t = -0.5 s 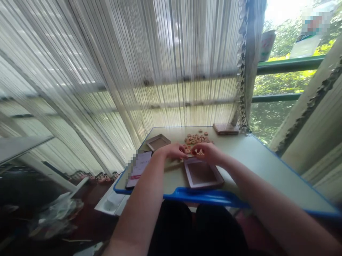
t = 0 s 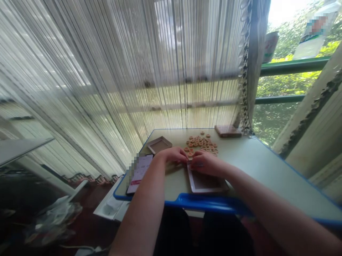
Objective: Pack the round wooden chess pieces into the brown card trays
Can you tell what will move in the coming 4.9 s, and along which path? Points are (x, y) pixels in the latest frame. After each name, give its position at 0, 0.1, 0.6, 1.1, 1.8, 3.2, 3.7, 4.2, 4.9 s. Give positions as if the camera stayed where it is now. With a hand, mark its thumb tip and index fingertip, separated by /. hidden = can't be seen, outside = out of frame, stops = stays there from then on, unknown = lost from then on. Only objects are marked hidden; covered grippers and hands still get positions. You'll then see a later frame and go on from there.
left hand: (188, 162)/(189, 163) (187, 163)/(189, 163) (187, 163)/(189, 163) (187, 162)/(190, 163) (187, 150)/(185, 155) (194, 147)/(194, 151) (198, 147)/(197, 151) (200, 149)/(197, 149) (187, 151)/(188, 145)
right hand: (193, 169)/(192, 168) (193, 168)/(192, 166) (192, 167)/(191, 165) (192, 167)/(192, 165) (202, 158)/(194, 156) (210, 151)/(207, 150) (212, 153)/(208, 152) (214, 148)/(211, 146) (218, 143)/(217, 140)

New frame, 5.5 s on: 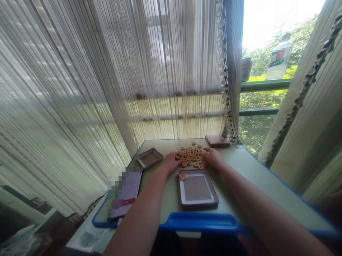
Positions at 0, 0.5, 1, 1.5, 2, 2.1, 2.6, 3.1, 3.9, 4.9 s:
round wooden chess piece with red character: hidden hidden (199, 147) (186, 149) (184, 149) (184, 149) (183, 149) (185, 172) (185, 180) (184, 180)
left hand: (182, 161)/(182, 157) (179, 152)/(180, 152) (176, 154)/(178, 151) (187, 153)/(187, 148) (186, 150)/(185, 149) (186, 150)/(185, 149) (185, 150)/(185, 149) (172, 154)/(174, 153) (173, 167)/(176, 170) (177, 173)/(181, 171)
right hand: (204, 153)/(202, 148) (198, 148)/(201, 149) (198, 145)/(199, 145) (185, 149)/(185, 149) (186, 152)/(184, 148) (186, 152)/(184, 148) (185, 152)/(183, 149) (188, 173)/(187, 172) (185, 188)/(184, 184) (186, 187)/(185, 185)

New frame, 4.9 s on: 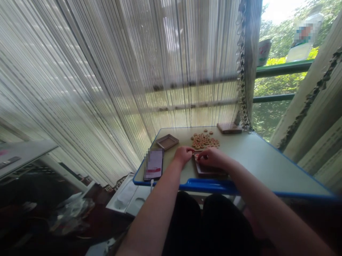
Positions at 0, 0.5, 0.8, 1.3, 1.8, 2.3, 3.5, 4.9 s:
round wooden chess piece with red character: (211, 132) (211, 132) (211, 132) (211, 132) (211, 132) (211, 132) (210, 131) (199, 131)
left hand: (191, 152)/(195, 151) (191, 152)/(195, 151) (191, 152)/(195, 151) (191, 152)/(194, 151) (191, 151)/(194, 152) (192, 142)/(193, 143) (194, 133)/(196, 131) (199, 132)/(199, 131)
right hand: (199, 161)/(198, 160) (200, 160)/(199, 160) (199, 160)/(199, 158) (210, 148)/(209, 149) (213, 150)/(209, 150) (213, 149)/(209, 150) (214, 133)/(211, 132) (200, 133)/(200, 131)

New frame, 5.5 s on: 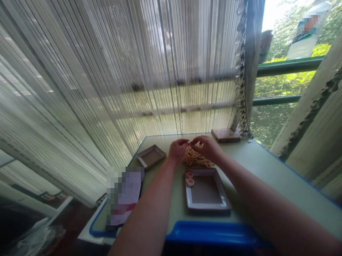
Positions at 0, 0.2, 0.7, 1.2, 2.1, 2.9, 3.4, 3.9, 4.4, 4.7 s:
round wooden chess piece with red character: (190, 143) (190, 153) (193, 173) (190, 181) (190, 181) (190, 183) stops
left hand: (187, 145)/(189, 142) (182, 145)/(186, 142) (178, 158)/(183, 157) (182, 173)/(187, 169) stops
right hand: (192, 147)/(192, 145) (191, 154)/(192, 152) (192, 172)/(193, 169) (191, 177)/(192, 173) (189, 176)/(190, 173) (198, 176)/(194, 177) (198, 177)/(193, 178) (198, 180)/(195, 180) (191, 188)/(197, 184) (193, 187)/(195, 184)

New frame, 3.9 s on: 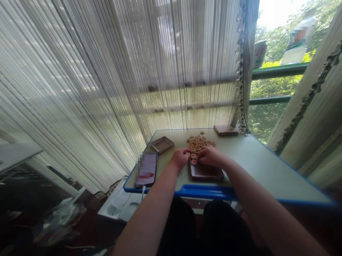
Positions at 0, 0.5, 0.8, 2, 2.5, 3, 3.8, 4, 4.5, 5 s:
left hand: (186, 154)/(193, 152) (186, 154)/(193, 153) (186, 155)/(193, 152) (188, 140)/(190, 139) (194, 142)/(194, 142) (193, 141)/(193, 142) (192, 142)/(193, 141) (191, 142)/(194, 142) (192, 140)/(195, 140) (190, 142)/(193, 141)
right hand: (200, 159)/(197, 160) (194, 163)/(198, 162) (195, 163)/(197, 162) (205, 146)/(204, 146) (205, 146)/(204, 147) (203, 147)/(202, 147) (213, 141)/(212, 141) (216, 142)/(214, 143) (203, 148)/(202, 147) (204, 148)/(203, 148)

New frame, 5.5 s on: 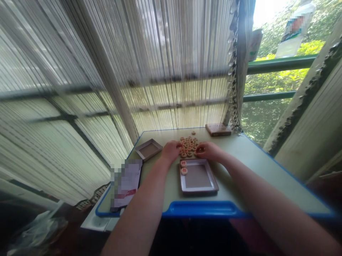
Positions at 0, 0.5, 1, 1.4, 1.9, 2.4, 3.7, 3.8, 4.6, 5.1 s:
left hand: (178, 148)/(183, 147) (193, 150)/(194, 146) (192, 150)/(192, 146) (178, 145)/(180, 142) (182, 149)/(187, 147) (182, 148)/(185, 146) (180, 146)/(183, 145) (179, 145)/(182, 144) (175, 143)/(177, 144) (185, 146)/(189, 148)
right hand: (196, 154)/(197, 153) (194, 150)/(193, 148) (193, 150)/(193, 147) (195, 151)/(197, 150) (208, 144)/(210, 143) (205, 145)/(204, 145) (201, 147)/(199, 147) (201, 144)/(199, 143) (202, 144)/(199, 144) (194, 149)/(191, 148)

